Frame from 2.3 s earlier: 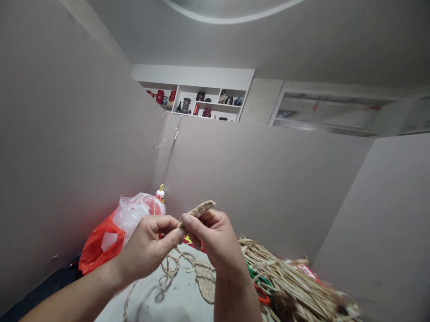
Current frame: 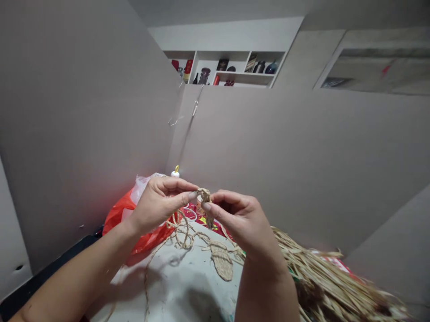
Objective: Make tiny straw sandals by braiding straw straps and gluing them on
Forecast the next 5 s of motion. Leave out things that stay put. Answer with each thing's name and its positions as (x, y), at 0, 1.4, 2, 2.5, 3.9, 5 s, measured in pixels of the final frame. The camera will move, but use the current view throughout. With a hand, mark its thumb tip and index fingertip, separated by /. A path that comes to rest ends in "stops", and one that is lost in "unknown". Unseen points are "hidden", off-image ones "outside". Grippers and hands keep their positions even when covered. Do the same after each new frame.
tiny straw sandal with trailing braided strap: (204, 199) (201, 203) (203, 202) (208, 198) (208, 196) (209, 244)
left hand: (199, 196)/(202, 193) (198, 198)/(201, 197) (198, 201)/(208, 199) (198, 200)/(210, 198) (208, 210)/(210, 198) (209, 245)/(208, 241)
right hand: (203, 208)/(206, 211) (197, 200)/(200, 215) (201, 200)/(200, 214) (208, 196)/(201, 204) (237, 183)/(225, 183) (253, 180)/(245, 185)

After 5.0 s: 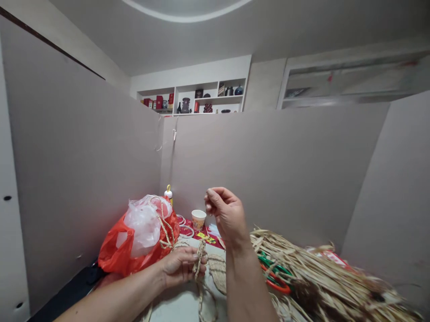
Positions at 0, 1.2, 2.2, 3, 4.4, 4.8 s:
tiny straw sandal with trailing braided strap: (200, 258) (195, 258) (191, 255) (204, 258) (194, 214) (201, 213)
left hand: (199, 258)/(200, 255) (198, 256)/(200, 254) (193, 252)/(194, 251) (207, 270)/(203, 258) (184, 218)/(184, 218) (187, 220)/(186, 220)
right hand: (210, 190)/(209, 194) (208, 187)/(207, 210) (206, 232)/(216, 246) (201, 252)/(209, 262) (193, 210)/(194, 208) (192, 211)/(197, 224)

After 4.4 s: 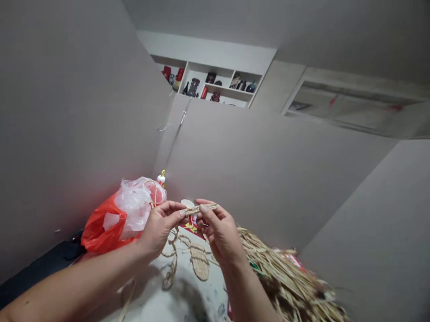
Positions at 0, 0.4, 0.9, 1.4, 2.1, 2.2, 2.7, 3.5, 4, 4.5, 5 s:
tiny straw sandal with trailing braided strap: (199, 209) (214, 213) (243, 217) (236, 219) (227, 238) (227, 241) (230, 240) (241, 220) (237, 220) (232, 218) (231, 220)
left hand: (187, 212)/(185, 211) (197, 219)/(194, 218) (234, 228)/(227, 237) (229, 225)/(226, 237) (228, 228)/(232, 244) (231, 232)/(233, 246) (228, 228)/(236, 245) (227, 231)/(225, 226) (226, 230)/(224, 227) (225, 225)/(220, 229) (221, 224)/(221, 228)
right hand: (202, 206)/(198, 203) (205, 210)/(205, 224) (233, 217)/(231, 234) (227, 219)/(222, 230) (238, 221)/(227, 224) (237, 223)/(226, 228) (242, 212)/(232, 222) (234, 213)/(227, 218) (229, 218)/(219, 216) (227, 221)/(224, 229) (229, 219)/(221, 220)

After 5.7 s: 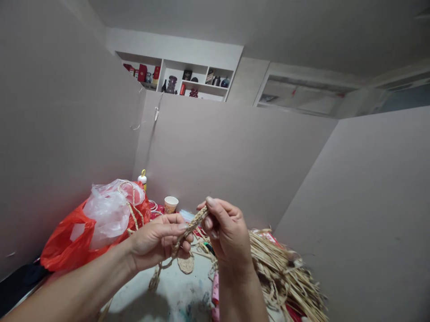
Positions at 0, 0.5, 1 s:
tiny straw sandal with trailing braided strap: (195, 221) (199, 211) (187, 205)
left hand: (188, 228)/(184, 228) (181, 209)/(184, 217) (182, 215)/(176, 210)
right hand: (208, 197)/(200, 210) (202, 199)/(198, 205) (179, 200)/(184, 208)

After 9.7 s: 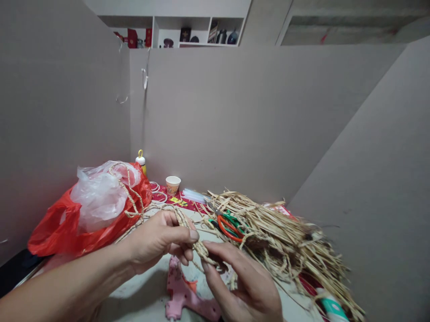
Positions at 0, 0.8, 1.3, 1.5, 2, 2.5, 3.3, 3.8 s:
tiny straw sandal with trailing braided strap: (190, 233) (200, 234) (200, 231) (202, 231) (206, 231) stops
left hand: (202, 236)/(195, 240) (209, 250)/(210, 248) (210, 252)/(203, 249) (213, 252)/(202, 248) (211, 249)/(201, 245) (206, 249)/(201, 248) (208, 247)/(208, 250) (210, 250)/(208, 254)
right hand: (210, 262)/(203, 248) (210, 256)/(209, 246) (208, 247)/(208, 258) (208, 248)/(211, 256) (211, 244)/(213, 254) (209, 249)/(212, 259) (215, 252)/(208, 273) (207, 255)/(212, 287)

